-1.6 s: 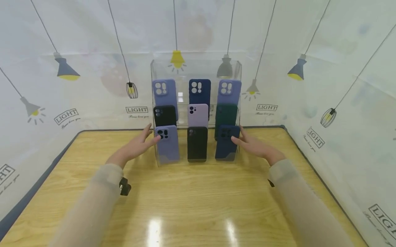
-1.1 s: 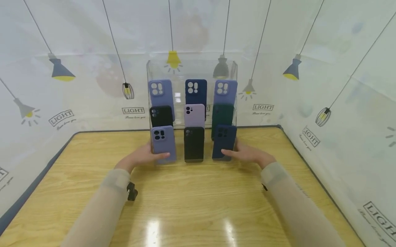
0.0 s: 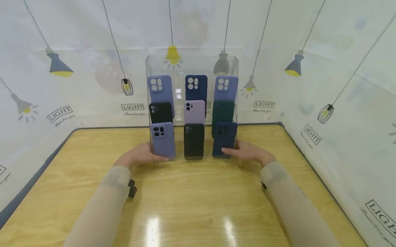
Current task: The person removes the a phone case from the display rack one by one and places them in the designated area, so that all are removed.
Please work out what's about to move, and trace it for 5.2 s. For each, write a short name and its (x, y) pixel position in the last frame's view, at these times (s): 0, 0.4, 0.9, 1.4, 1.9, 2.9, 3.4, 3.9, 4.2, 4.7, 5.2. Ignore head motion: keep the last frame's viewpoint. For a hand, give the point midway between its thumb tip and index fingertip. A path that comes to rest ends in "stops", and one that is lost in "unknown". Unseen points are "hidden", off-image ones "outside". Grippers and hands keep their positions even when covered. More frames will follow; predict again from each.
navy blue phone case: (225, 140) (225, 140) (225, 140) (224, 141) (220, 142) (220, 140) (216, 128) (204, 127) (191, 135) (171, 157) (162, 178)
right hand: (227, 142) (234, 126) (229, 127) (229, 132) (225, 133) (225, 131) (222, 120) (211, 118) (199, 123) (180, 142) (170, 161)

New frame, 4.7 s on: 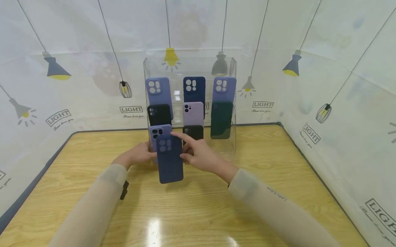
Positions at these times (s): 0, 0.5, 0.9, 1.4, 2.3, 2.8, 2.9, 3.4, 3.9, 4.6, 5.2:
navy blue phone case: (170, 159) (161, 180) (156, 190) (152, 195) stops
right hand: (179, 144) (169, 163) (166, 171) (164, 175) (164, 179) (166, 173) (166, 170) (169, 164) (173, 158) (180, 147) (189, 136)

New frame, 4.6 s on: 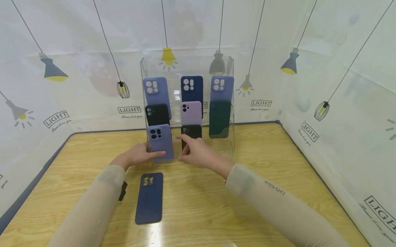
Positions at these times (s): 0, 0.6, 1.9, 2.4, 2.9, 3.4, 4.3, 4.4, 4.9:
black phone case: (192, 134) (192, 134) (192, 134) (191, 143) (190, 143) (191, 143) (188, 140) stops
right hand: (178, 147) (188, 136) (197, 133) (198, 132) (198, 134) (198, 136) (197, 132) stops

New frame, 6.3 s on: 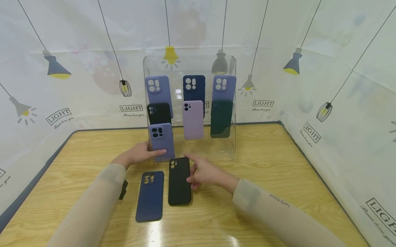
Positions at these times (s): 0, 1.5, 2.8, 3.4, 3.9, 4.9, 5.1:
black phone case: (179, 181) (174, 194) stops
right hand: (187, 164) (184, 177) (177, 158) (172, 138) (171, 132) stops

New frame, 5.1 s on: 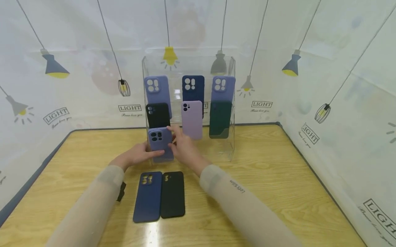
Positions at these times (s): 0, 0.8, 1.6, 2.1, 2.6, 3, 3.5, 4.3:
periwinkle phone case: (161, 144) (165, 141) (173, 137) (182, 148) (189, 162) (196, 177) (198, 187) (197, 191)
right hand: (171, 134) (176, 135) (184, 129) (194, 136) (199, 147) (203, 158) (205, 167) (205, 172)

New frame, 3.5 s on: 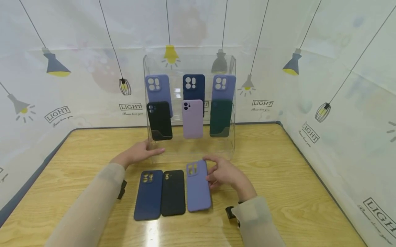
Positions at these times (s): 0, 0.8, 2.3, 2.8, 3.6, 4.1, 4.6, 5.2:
right hand: (206, 166) (206, 171) (216, 132) (225, 107) (224, 105) (226, 109) (226, 111) (228, 112)

